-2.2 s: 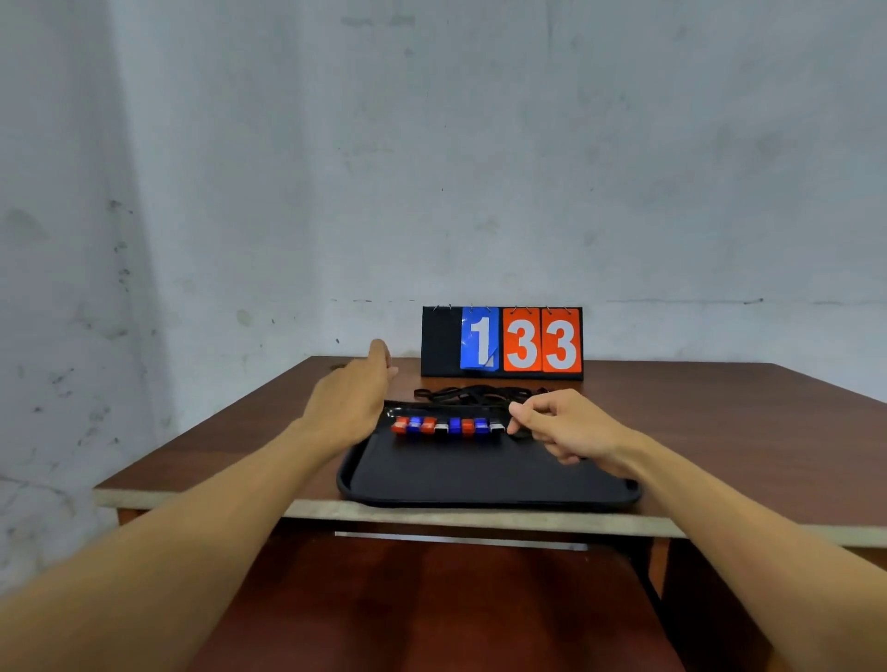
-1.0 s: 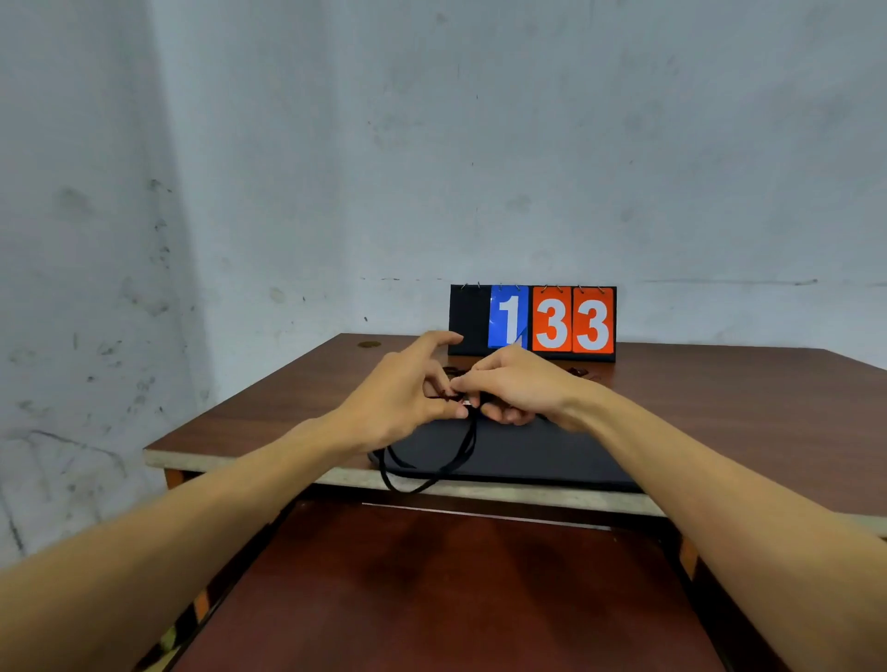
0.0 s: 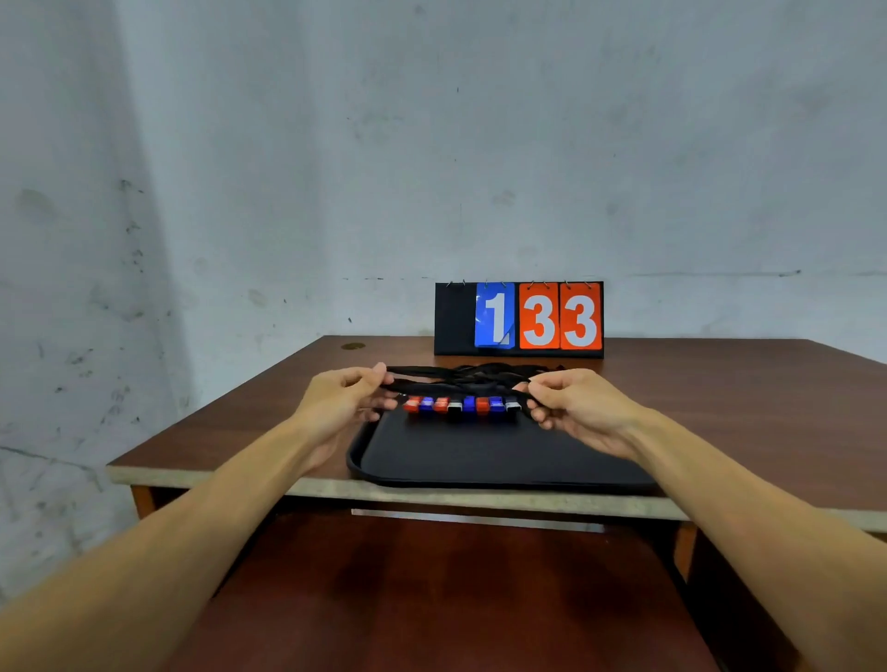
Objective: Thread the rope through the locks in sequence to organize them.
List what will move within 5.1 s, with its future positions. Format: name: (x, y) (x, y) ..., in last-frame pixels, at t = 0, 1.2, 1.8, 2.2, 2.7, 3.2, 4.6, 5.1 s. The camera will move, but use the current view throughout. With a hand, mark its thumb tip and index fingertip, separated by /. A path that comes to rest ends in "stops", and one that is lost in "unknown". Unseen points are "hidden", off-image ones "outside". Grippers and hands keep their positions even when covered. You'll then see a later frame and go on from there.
black lanyard cord: (455, 382) (456, 426) stops
black lanyard cord: hidden hidden hidden hidden (535, 380) (545, 339) (564, 329) (564, 286)
left hand: (383, 367)/(394, 384) (397, 417)/(405, 415) (387, 404)/(383, 398) (385, 390)/(380, 396) (370, 410)/(382, 397) (461, 348)/(467, 346) (580, 290)/(574, 285) (544, 243)/(547, 252)
right hand: (528, 390)/(512, 393) (523, 420)/(512, 415) (533, 398)/(528, 402) (528, 403)/(539, 404) (557, 404)/(554, 409) (599, 322)/(596, 318) (619, 286)/(582, 303) (605, 272)/(579, 306)

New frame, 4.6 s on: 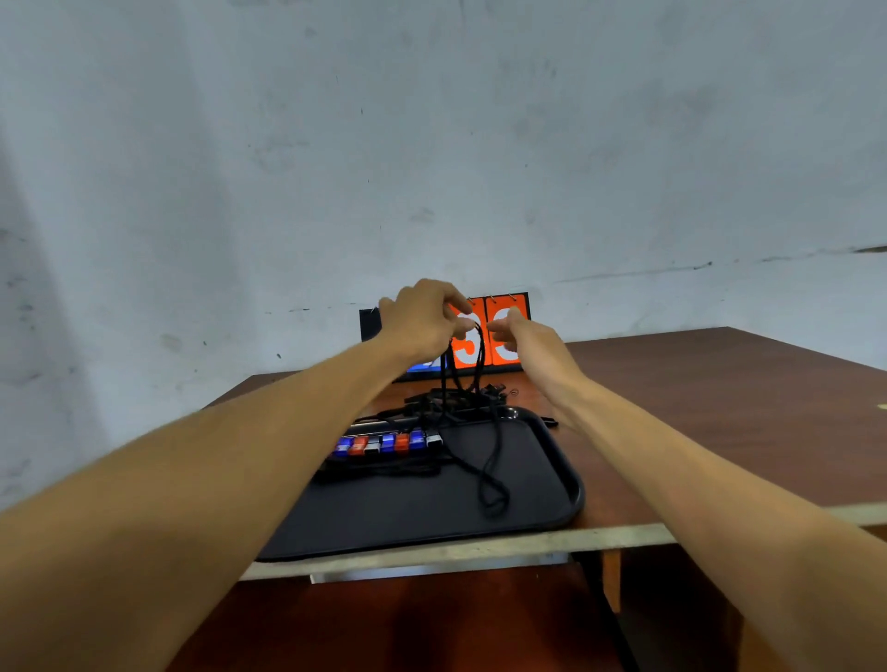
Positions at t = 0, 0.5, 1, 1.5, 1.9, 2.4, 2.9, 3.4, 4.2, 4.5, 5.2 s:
black lanyard cord: (464, 358) (454, 314) (426, 313) (383, 309) (354, 399) (350, 428) (360, 504) (387, 482) (388, 475) (392, 410) (406, 383)
black lanyard cord: (492, 478) (492, 478) (492, 478) (492, 478) (492, 478) (492, 478) (492, 478) (485, 458) (499, 439) (481, 398) (456, 393)
left hand: (474, 316)/(470, 309) (427, 271)/(433, 280) (385, 283)/(392, 290) (294, 287)/(317, 289) (284, 341)/(302, 337) (277, 399)/(263, 400) (411, 450)/(407, 451) (366, 395)/(368, 429) (361, 397)/(360, 441) (380, 355)/(375, 396) (415, 335)/(408, 368)
right hand: (513, 307)/(481, 328) (493, 296)/(470, 335) (452, 295)/(439, 323) (446, 306)/(449, 347) (407, 360)/(416, 386) (420, 404)/(437, 433) (390, 400)/(404, 426) (463, 434)/(469, 443) (483, 423)/(487, 430) (495, 365)/(495, 370) (441, 321)/(437, 338)

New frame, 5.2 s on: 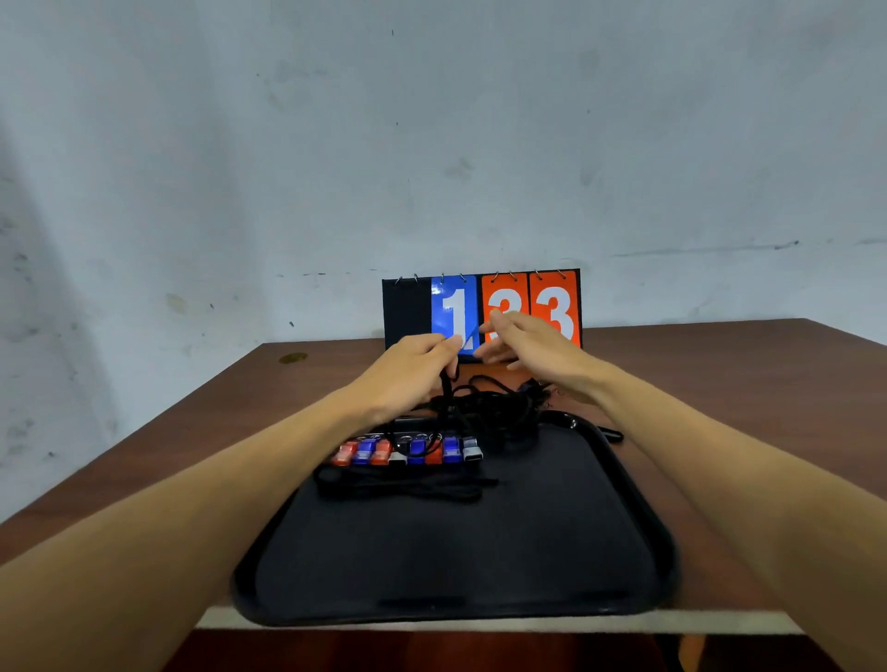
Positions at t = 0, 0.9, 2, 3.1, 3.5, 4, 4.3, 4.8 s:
black lanyard cord: (446, 391) (399, 417) (375, 534) (389, 479) (393, 482) (399, 481) stops
left hand: (460, 330)/(450, 372) (334, 399)/(353, 418) (391, 478)/(364, 451) (309, 473)/(310, 464) (320, 483)/(320, 471) (325, 497)/(320, 477) (328, 491)/(323, 460) (296, 460)/(311, 454)
right hand: (490, 310)/(480, 328) (458, 368)/(459, 409) (391, 417)/(414, 459) (456, 494)/(451, 486) (460, 486)/(456, 473) (470, 486)/(465, 459) (514, 442)/(498, 436) (452, 401)/(463, 404)

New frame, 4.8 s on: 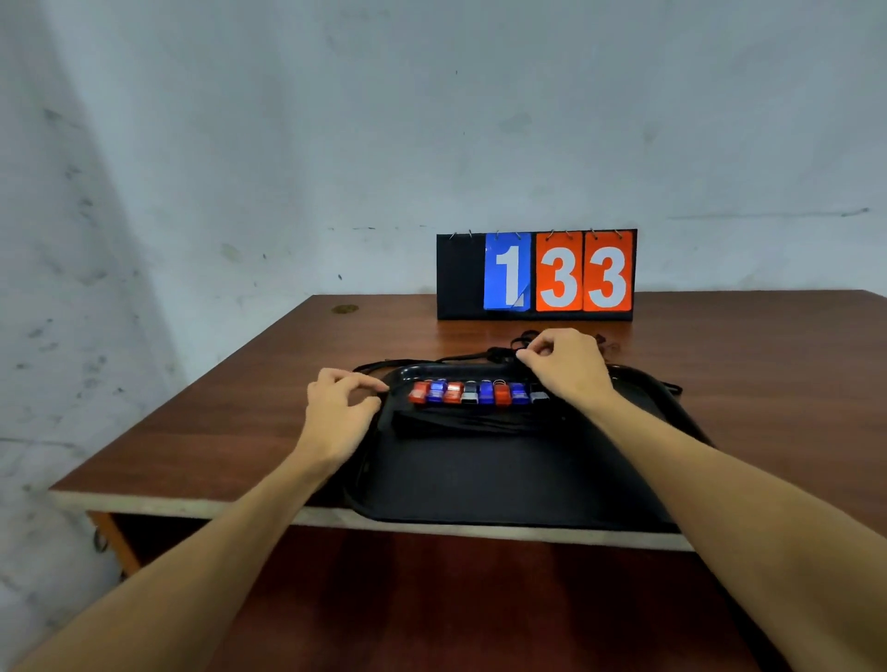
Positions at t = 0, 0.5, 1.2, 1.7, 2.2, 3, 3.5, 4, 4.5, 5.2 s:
black lanyard cord: hidden hidden (604, 305) (640, 307) (613, 281) (638, 334) (649, 332) (668, 332) (629, 304) (607, 306)
left hand: (376, 395)/(389, 390) (379, 396)/(393, 394) (586, 322)/(545, 263) (601, 320)/(607, 337) (565, 296)/(570, 261) (586, 371)/(604, 356) (540, 348)/(557, 302) (662, 340)/(638, 346) (617, 284)/(621, 298) (608, 278)/(612, 297)
right hand: (517, 350)/(526, 354) (518, 317)/(522, 314) (618, 251)/(603, 252) (692, 237)/(684, 235) (674, 289)/(666, 280) (676, 309)/(663, 310) (669, 310)/(662, 308) (687, 303)/(679, 303) (676, 307)/(670, 309) (603, 333)/(607, 316)

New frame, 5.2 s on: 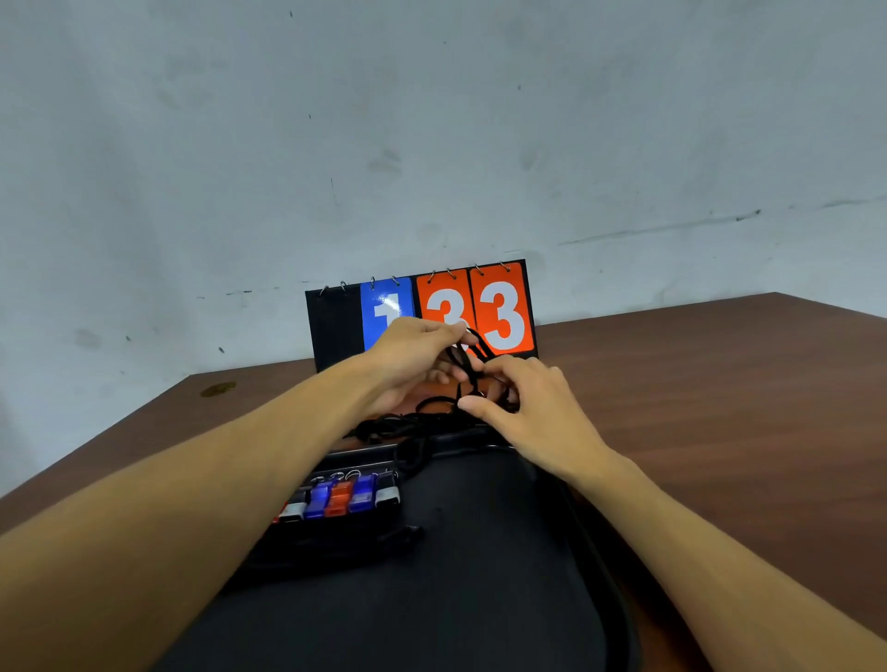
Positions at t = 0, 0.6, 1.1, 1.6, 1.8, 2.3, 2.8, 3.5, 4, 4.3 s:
black lanyard cord: (468, 358) (441, 353) (436, 323) (394, 277) (356, 283) (337, 261) (293, 351) (330, 368) (310, 365) (280, 372)
left hand: (463, 324)/(476, 344) (413, 307)/(422, 325) (403, 271)/(411, 279) (331, 213)/(341, 205) (265, 229)/(269, 210) (268, 197)/(274, 184) (242, 246)/(262, 250) (298, 375)/(248, 398) (211, 341)/(192, 365) (202, 370)/(203, 372)
right hand: (461, 395)/(472, 369) (542, 376)/(537, 397) (477, 400)/(482, 360) (461, 380)/(466, 379) (472, 387)/(482, 390) (395, 374)/(416, 330) (374, 414)/(387, 393) (369, 359)/(376, 385) (402, 381)/(402, 394) (434, 356)/(431, 362)

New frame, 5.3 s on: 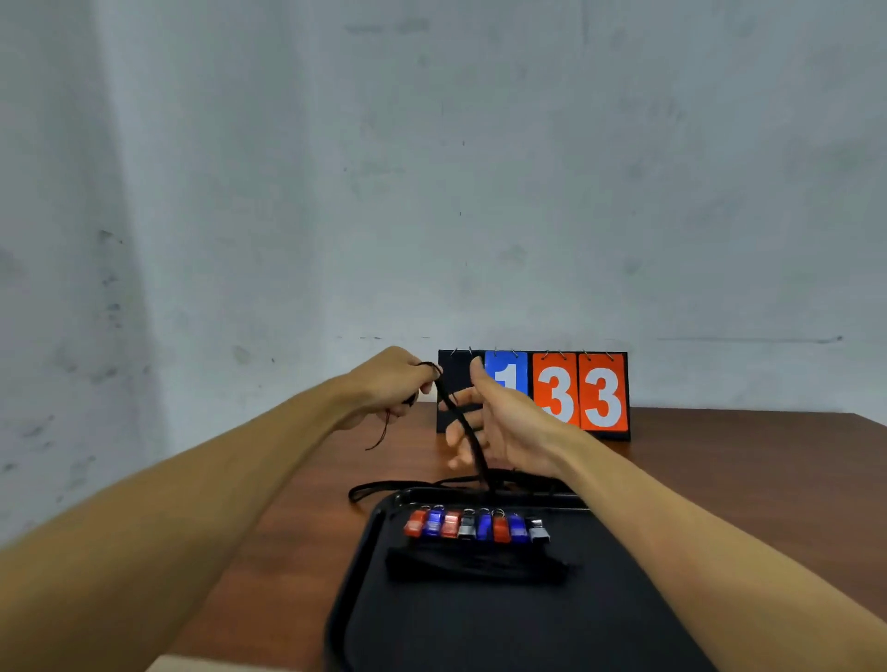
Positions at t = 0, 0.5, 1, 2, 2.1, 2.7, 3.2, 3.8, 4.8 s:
black lanyard cord: (463, 420) (419, 452) (485, 522) (500, 509) (489, 501) (482, 512) (503, 530) (495, 521) (489, 540)
left hand: (439, 366)/(424, 388) (410, 473)/(427, 459) (533, 420)/(532, 475) (446, 401)/(455, 434) (445, 419)/(454, 446) (416, 491)/(429, 510) (451, 505)/(425, 531) (450, 484)/(440, 492) (417, 502)/(425, 514)
right hand: (467, 362)/(434, 413) (471, 375)/(468, 416) (509, 337)/(534, 403) (503, 523)/(534, 587) (515, 518)/(523, 569) (543, 524)/(551, 563) (561, 510)/(587, 573) (559, 536)/(566, 578) (567, 547)/(560, 561)

